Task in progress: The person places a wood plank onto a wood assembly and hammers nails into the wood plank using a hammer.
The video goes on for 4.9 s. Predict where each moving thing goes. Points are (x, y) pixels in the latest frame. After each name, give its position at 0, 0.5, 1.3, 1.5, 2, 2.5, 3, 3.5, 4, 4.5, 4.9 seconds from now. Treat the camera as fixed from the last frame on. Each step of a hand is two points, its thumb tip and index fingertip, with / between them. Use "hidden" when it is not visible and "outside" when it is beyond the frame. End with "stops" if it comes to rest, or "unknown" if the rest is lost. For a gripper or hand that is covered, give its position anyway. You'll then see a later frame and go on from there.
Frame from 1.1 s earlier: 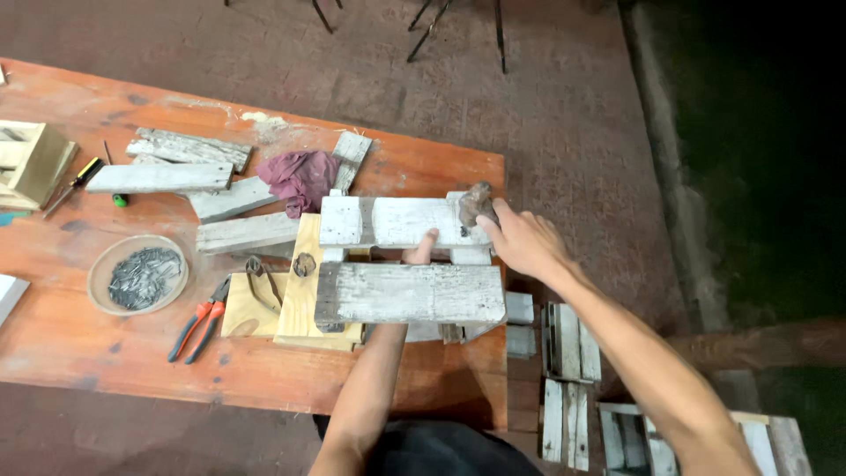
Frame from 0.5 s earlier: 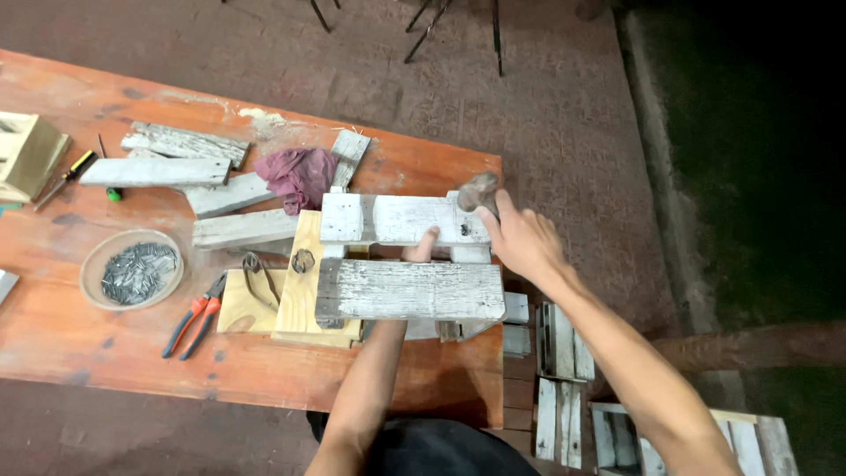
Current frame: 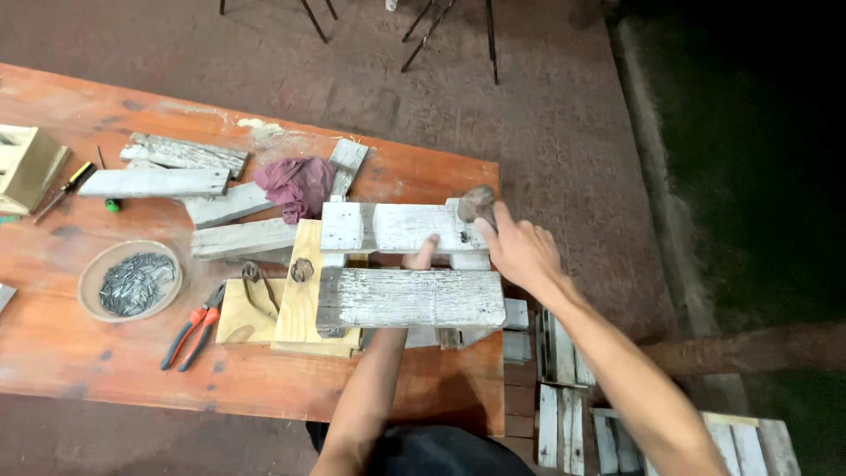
ball-peen hammer with yellow handle: (490, 219) (502, 218) (496, 230) (485, 229) (484, 228) (497, 221) (492, 219) (492, 221) (495, 223) (485, 234) (532, 280)
left hand: (443, 213)/(430, 222) (438, 226)/(423, 237) (436, 238)/(420, 246) (435, 217)/(416, 228) (445, 209)/(425, 224) (446, 210)/(424, 222) (440, 221)/(421, 233) stops
right hand: (480, 223)/(496, 208) (486, 225)/(504, 212) (479, 236)/(495, 223) (476, 229)/(491, 216) (477, 229)/(493, 214) (485, 228)/(504, 212) (477, 222)/(495, 211) (479, 224)/(499, 210) (483, 226)/(498, 211) (477, 239)/(487, 221) (523, 259)/(519, 273)

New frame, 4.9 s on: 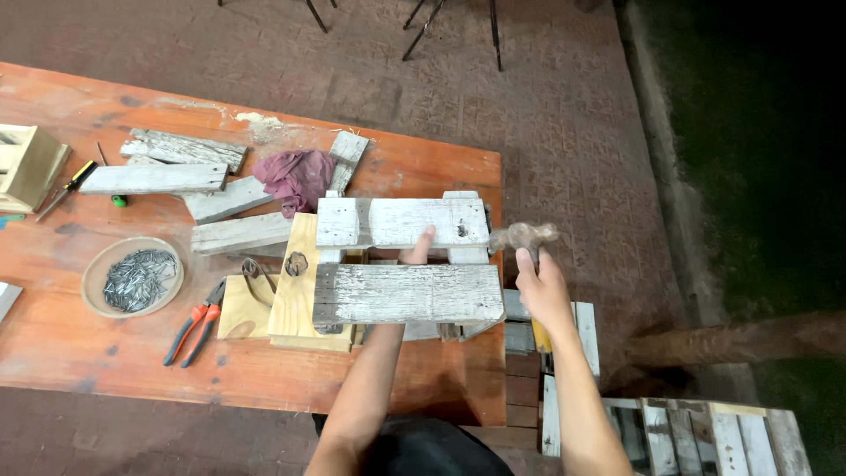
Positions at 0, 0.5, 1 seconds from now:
ball-peen hammer with yellow handle: (533, 271) (521, 295) (386, 319)
left hand: (438, 215)/(422, 223) (430, 254)/(429, 256) (371, 377)/(392, 368)
right hand: (523, 250)/(519, 264) (507, 283)/(503, 292) (364, 317)/(364, 318)

